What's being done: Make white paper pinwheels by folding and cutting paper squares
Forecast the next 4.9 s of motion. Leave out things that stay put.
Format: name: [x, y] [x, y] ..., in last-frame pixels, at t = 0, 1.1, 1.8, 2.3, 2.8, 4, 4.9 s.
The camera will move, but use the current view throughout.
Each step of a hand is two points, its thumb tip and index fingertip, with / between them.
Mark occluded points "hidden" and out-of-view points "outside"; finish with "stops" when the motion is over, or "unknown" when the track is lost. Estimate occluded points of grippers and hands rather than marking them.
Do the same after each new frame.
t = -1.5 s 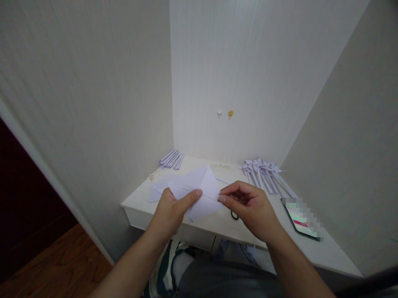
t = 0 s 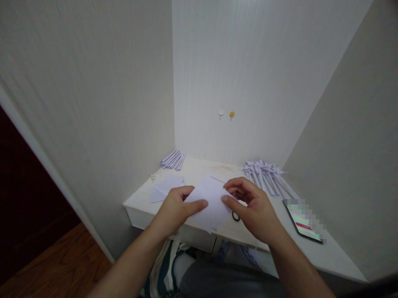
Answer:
white paper square: [210, 202] [204, 192] [205, 193] [205, 192] [206, 192] [206, 191] [222, 214]
left hand: [210, 202]/[207, 201] [205, 190]/[206, 187] [207, 191]/[207, 188] [207, 191]/[206, 191] [208, 190]/[207, 189] [210, 189]/[208, 189] [222, 212]/[221, 216]
right hand: [223, 196]/[225, 191] [226, 206]/[222, 207] [225, 202]/[223, 201] [225, 199]/[223, 199] [224, 199]/[225, 197] [225, 194]/[227, 192] [229, 196]/[230, 181]

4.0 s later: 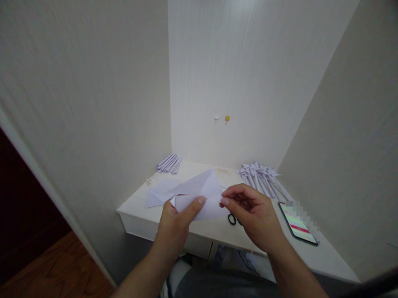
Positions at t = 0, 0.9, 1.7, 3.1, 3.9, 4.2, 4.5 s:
white paper square: [202, 196] [218, 218] [202, 200] stops
left hand: [205, 194]/[204, 193] [218, 217]/[217, 221] [205, 197]/[205, 191] stops
right hand: [221, 198]/[223, 196] [225, 200]/[226, 185] [217, 203]/[216, 203] [220, 214]/[219, 215] stops

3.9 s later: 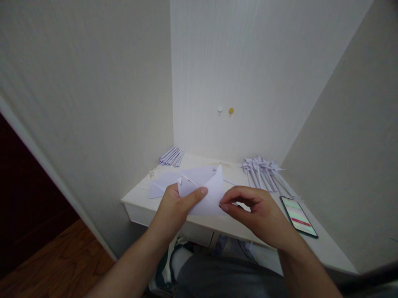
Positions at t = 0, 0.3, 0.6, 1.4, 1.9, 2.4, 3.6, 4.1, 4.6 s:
white paper square: [204, 190] [204, 190] [204, 190] [204, 192] [206, 192] [212, 201] [198, 226] [200, 209] [201, 210]
left hand: [210, 187]/[209, 181] [209, 186]/[209, 182] [210, 188]/[208, 184] [207, 190]/[206, 187] [205, 194]/[201, 189] [209, 201]/[206, 196] [200, 201]/[204, 197] [197, 192]/[195, 180] [201, 190]/[197, 184]
right hand: [222, 204]/[220, 206] [223, 204]/[220, 207] [222, 204]/[222, 206] [222, 201]/[229, 201] [222, 198]/[230, 189] [218, 193]/[223, 189] [208, 209]/[209, 214] [201, 207]/[206, 212] [202, 207]/[207, 213]

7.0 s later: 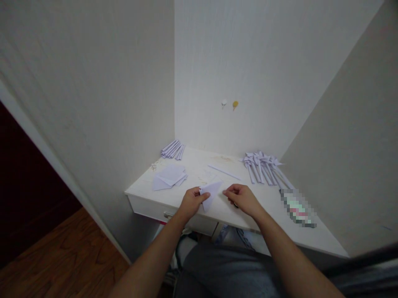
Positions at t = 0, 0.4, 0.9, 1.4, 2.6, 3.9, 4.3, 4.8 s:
white paper square: [210, 193] [207, 193] [204, 186] [201, 179] [206, 184] [212, 186] [210, 182] [199, 178]
black-handled scissors: hidden [237, 199] [236, 189] [229, 203] [229, 219] [233, 225] [233, 224] [242, 198]
left hand: [212, 194]/[209, 197] [210, 192]/[207, 195] [207, 186]/[206, 188] [205, 179]/[203, 181] [209, 186]/[204, 189] [216, 195]/[209, 203] [213, 188]/[206, 195] [201, 187]/[200, 185]
right hand: [224, 193]/[227, 198] [237, 204]/[244, 208] [239, 194]/[238, 200] [220, 216]/[229, 213] [222, 238]/[238, 233] [230, 248]/[243, 238] [229, 244]/[242, 235] [240, 201]/[245, 203]

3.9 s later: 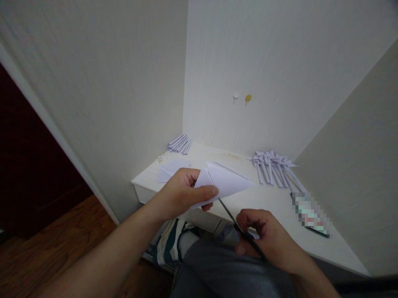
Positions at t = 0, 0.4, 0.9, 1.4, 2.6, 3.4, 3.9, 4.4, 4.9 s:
white paper square: [218, 182] [216, 178] [204, 173] [217, 188] [229, 207] [221, 199] [219, 199] [210, 205] [210, 206]
black-handled scissors: [238, 226] [238, 224] [248, 198] hidden [254, 193] stops
left hand: [221, 193]/[213, 200] [218, 185]/[210, 191] [206, 183]/[205, 180] [210, 202]/[213, 196] [226, 206]/[223, 202] [222, 198]/[222, 201] [221, 198]/[220, 196] [214, 203]/[211, 199] [217, 203]/[211, 195]
right hand: [233, 249]/[248, 240] [232, 244]/[247, 237] [246, 200]/[252, 203] [242, 189]/[244, 182] [234, 204]/[235, 203] [236, 214]/[236, 211] [237, 211]/[236, 209] [229, 211]/[230, 206] [237, 201]/[236, 197]

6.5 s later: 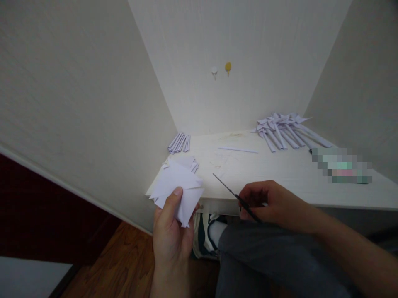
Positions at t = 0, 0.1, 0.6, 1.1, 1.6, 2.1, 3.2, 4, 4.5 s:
white paper square: [177, 190] [177, 189] [180, 191] [183, 192] [182, 191] [181, 192] [181, 192] [216, 210] [226, 187]
black-handled scissors: [239, 198] [239, 200] [236, 204] [237, 204] [238, 204] [238, 205] [238, 205] [269, 167] [268, 170]
left hand: [183, 187]/[176, 179] [183, 187]/[176, 179] [185, 187]/[175, 175] [185, 186]/[176, 176] [185, 185]/[177, 177] [183, 186]/[172, 174] [183, 186]/[173, 174] [220, 204]/[220, 200] [223, 194]/[221, 183]
right hand: [238, 215]/[240, 210] [238, 221]/[244, 214] [237, 228]/[249, 216] [239, 226]/[251, 215] [240, 224]/[253, 216] [239, 224]/[253, 216] [239, 224]/[253, 216] [246, 190]/[252, 180] [248, 184]/[262, 180]

